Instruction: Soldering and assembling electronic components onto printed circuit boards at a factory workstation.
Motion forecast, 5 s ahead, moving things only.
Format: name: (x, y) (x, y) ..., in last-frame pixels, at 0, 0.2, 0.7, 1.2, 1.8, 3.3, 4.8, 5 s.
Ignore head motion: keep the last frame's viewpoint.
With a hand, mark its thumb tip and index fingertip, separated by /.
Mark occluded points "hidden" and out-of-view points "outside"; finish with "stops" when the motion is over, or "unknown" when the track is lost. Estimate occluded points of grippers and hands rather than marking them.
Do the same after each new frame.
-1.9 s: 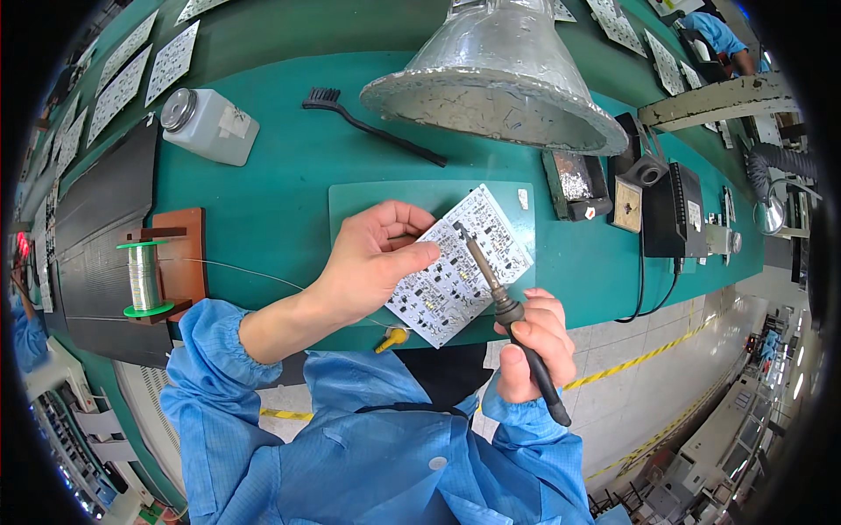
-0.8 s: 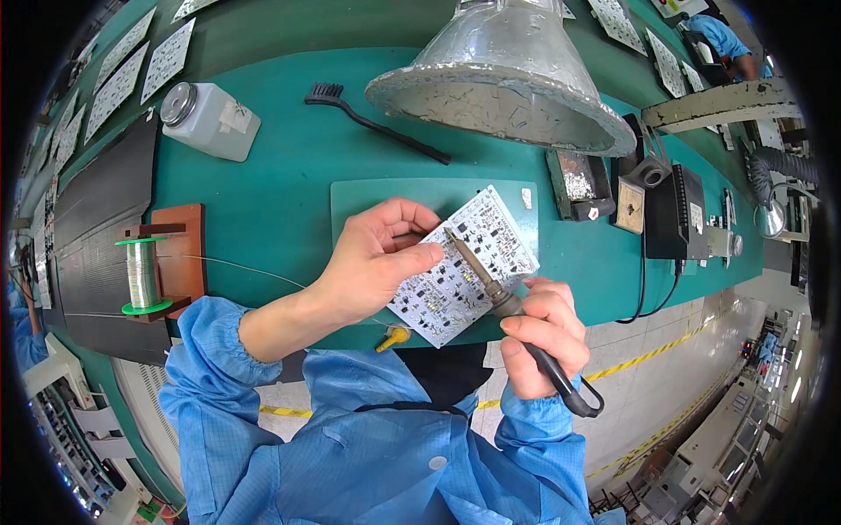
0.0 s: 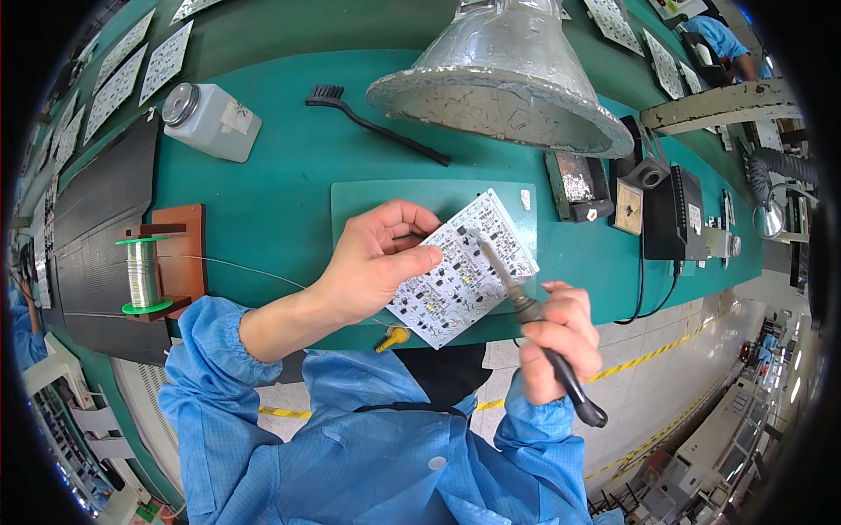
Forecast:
soldering iron: (530, 312) (599, 262) (611, 288) (626, 319) (541, 326) (614, 283) (512, 324) (512, 324)
small white circuit board: (463, 268) (467, 271) (526, 333) (526, 347) (464, 280) stops
left hand: (439, 256)/(440, 231) (439, 261)/(443, 232) (450, 333)/(473, 339) (451, 327)/(479, 335) (444, 264)/(448, 231) (447, 267)/(451, 240) (449, 271)/(447, 250) (450, 271)/(448, 250)
right hand: (519, 344)/(526, 329) (580, 287)/(594, 264) (556, 328)/(597, 308) (571, 343)/(612, 327) (539, 381)/(542, 338) (596, 316)/(615, 281) (530, 357)/(531, 328) (529, 356)/(531, 328)

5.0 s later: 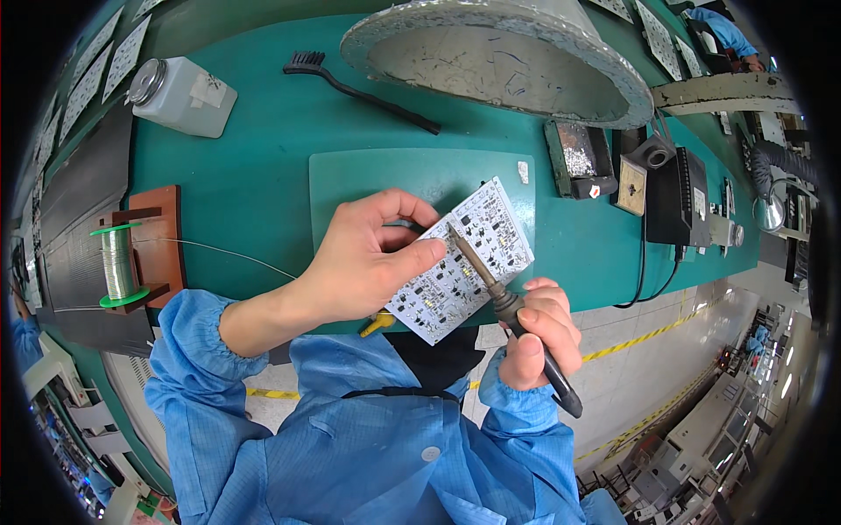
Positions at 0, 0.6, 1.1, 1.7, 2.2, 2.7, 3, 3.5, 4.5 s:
soldering iron: (507, 307) (597, 237) (632, 305) (619, 335) (602, 337) (589, 294) (570, 336) (566, 262) (564, 248)
small white circuit board: (459, 262) (481, 267) (511, 306) (501, 283) (430, 282) (457, 239) (393, 257) hidden (117, 62)
left hand: (439, 248)/(437, 225) (440, 288)/(451, 235) (450, 302)/(494, 262) (445, 320)/(434, 192) (343, 303)/(444, 175) (485, 337)/(417, 159) (464, 393)/(338, 175) (117, 33)/(92, 54) (102, 195)/(82, 201)
right hand: (526, 343)/(528, 311) (579, 280)/(600, 243) (600, 348)/(613, 298) (586, 368)/(579, 301) (467, 349)/(585, 359) (492, 328)/(556, 281) (481, 387)/(564, 353) (506, 289)/(559, 275) (516, 274)/(559, 254)

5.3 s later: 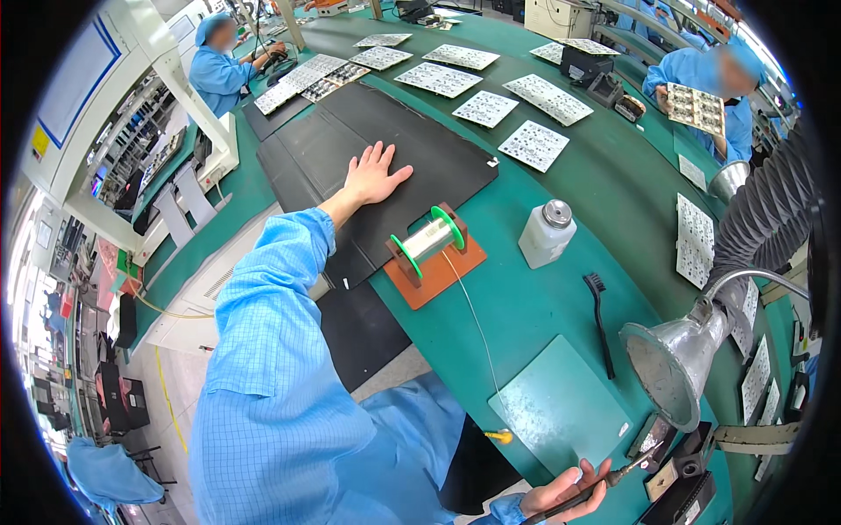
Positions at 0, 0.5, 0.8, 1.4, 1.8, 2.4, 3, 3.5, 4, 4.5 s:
soldering iron: (611, 479) (611, 478) (612, 476) (612, 476) (612, 477) (612, 476) (613, 475) (613, 472) (607, 479) (588, 490)
large black sheet: (368, 171) (368, 171) (367, 170) (356, 145) (358, 153) (360, 157) (481, 240) stops
large white circuit board panel: hidden hidden hidden hidden (271, 99) (271, 99) (271, 99) (298, 140) (348, 208) (577, 425)
left hand: (409, 171)/(390, 146) (371, 255)/(369, 209) (335, 284)/(361, 249) (303, 223)/(313, 200) (321, 231)/(332, 207) (343, 238)/(346, 207) (300, 186)/(285, 180) (279, 149)/(279, 153) (231, 188)/(262, 167) (538, 348)/(554, 358)
right hand: (575, 469)/(604, 480) (575, 471)/(604, 479) (575, 472)/(606, 479) (576, 470)/(606, 480) (576, 470)/(607, 479) (576, 470)/(605, 479) (578, 469)/(607, 477) (580, 470)/(608, 472) (564, 477)/(601, 483) (539, 495)/(578, 493)

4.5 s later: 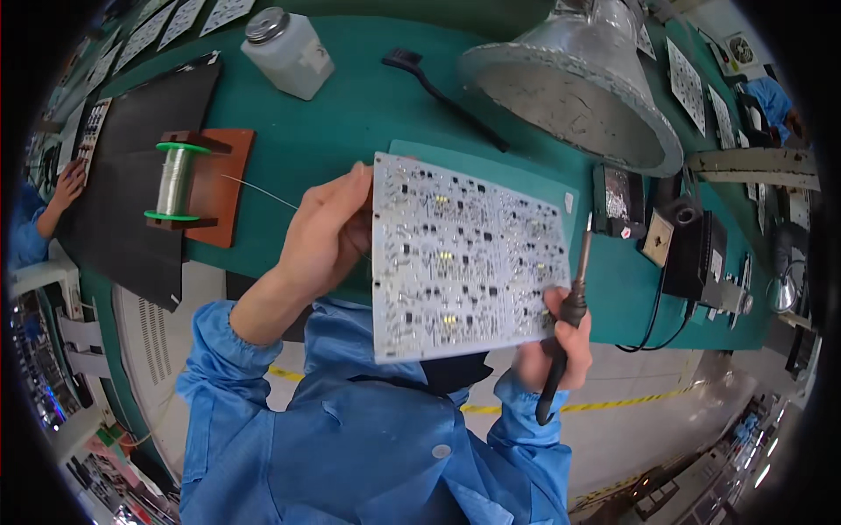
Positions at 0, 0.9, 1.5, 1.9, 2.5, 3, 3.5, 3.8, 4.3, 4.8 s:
soldering iron: (573, 308) (551, 295) (574, 277) (590, 267) (496, 267) (488, 264) (489, 268) (490, 269) (524, 279) (564, 278)
large white circuit board panel: (467, 260) (461, 225) (464, 222) (467, 226) stops
solder wire strand: (269, 194) (288, 242) (283, 225) (273, 217) (283, 183) (288, 181) (287, 187) (283, 187) (277, 190) (276, 188)
left hand: (363, 181)/(403, 175) (371, 336)/(398, 317) (371, 272)/(375, 256) (365, 240)/(364, 230) (396, 223)/(402, 211) (396, 225)/(404, 211) (399, 224)/(406, 210) (388, 224)/(399, 210) (379, 225)/(386, 214) (383, 221)/(388, 212)
right hand: (515, 345)/(561, 319) (493, 322)/(529, 307) (542, 319)/(574, 283) (553, 295)/(588, 271) (494, 300)/(503, 275) (491, 291)/(495, 269) (486, 298)/(487, 275) (488, 296)/(486, 276) (513, 311)/(523, 296) (559, 327)/(572, 281)

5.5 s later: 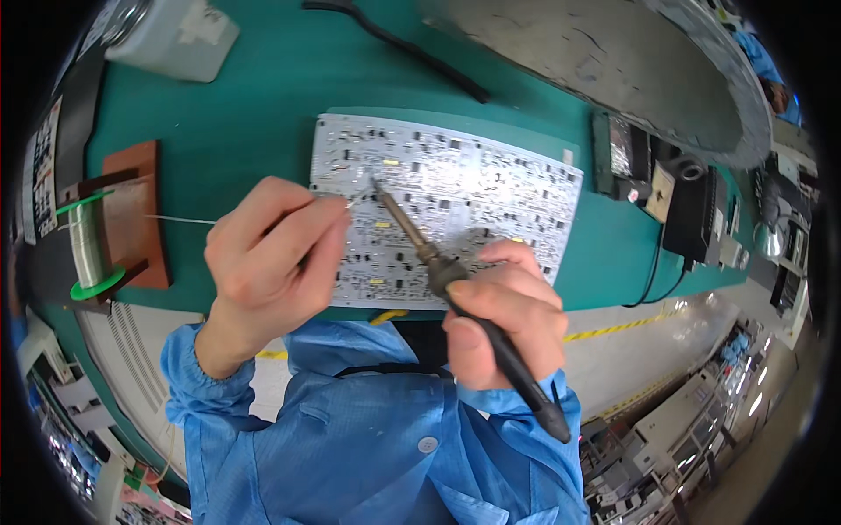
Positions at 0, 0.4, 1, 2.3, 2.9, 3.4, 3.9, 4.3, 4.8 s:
soldering iron: (447, 277) (597, 280) (602, 234) (613, 267) (615, 258) (619, 255) (620, 250) (616, 262) (648, 402)
large white circuit board panel: (444, 214) (444, 214) (436, 217) hidden outside outside stops
large white circuit board panel: (46, 171) (46, 171) (46, 171) (46, 171) (46, 171) (46, 172) (52, 185) hidden (398, 374)
solder wire strand: (191, 220) (176, 232) (232, 267) stops
left hand: (331, 218)/(340, 210) (292, 258)/(300, 247) (291, 271)/(286, 258) unknown
right hand: (449, 324)/(467, 289) (591, 329)/(609, 282) (561, 267)/(602, 240) (559, 294)/(611, 270) (564, 282)/(616, 261) (571, 280)/(619, 259) (571, 274)/(622, 257) (571, 291)/(621, 266) (551, 436)/(635, 409)

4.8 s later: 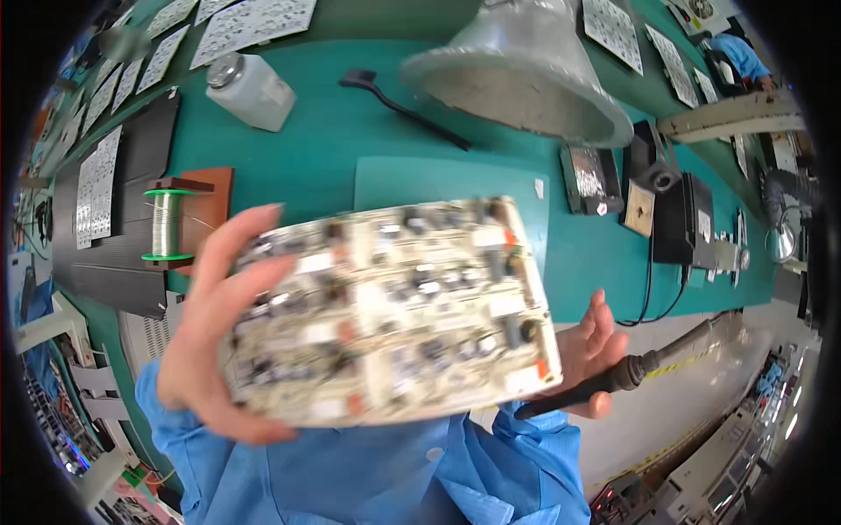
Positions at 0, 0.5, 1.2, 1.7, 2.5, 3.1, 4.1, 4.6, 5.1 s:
soldering iron: (626, 374) (584, 333) (588, 347) (580, 345) (669, 313) (651, 247) (633, 230) (618, 227) (615, 210)
large white circuit board panel: (388, 315) (469, 293) (452, 290) (454, 289) (490, 312) (427, 289) (416, 293) (410, 295) (410, 301)
left hand: (301, 424)/(291, 261) (445, 246)/(464, 224) (569, 206)/(568, 200) (584, 208)/(587, 205) (395, 298)/(403, 277) (338, 259)/(350, 247) unknown
right hand: (536, 418)/(609, 377) (526, 345)/(555, 341) (561, 378)/(570, 316) (553, 370)/(553, 314) (592, 356)/(662, 329) (584, 250)/(634, 243) (592, 238)/(600, 231) (581, 242)/(593, 227) (584, 238)/(594, 211)

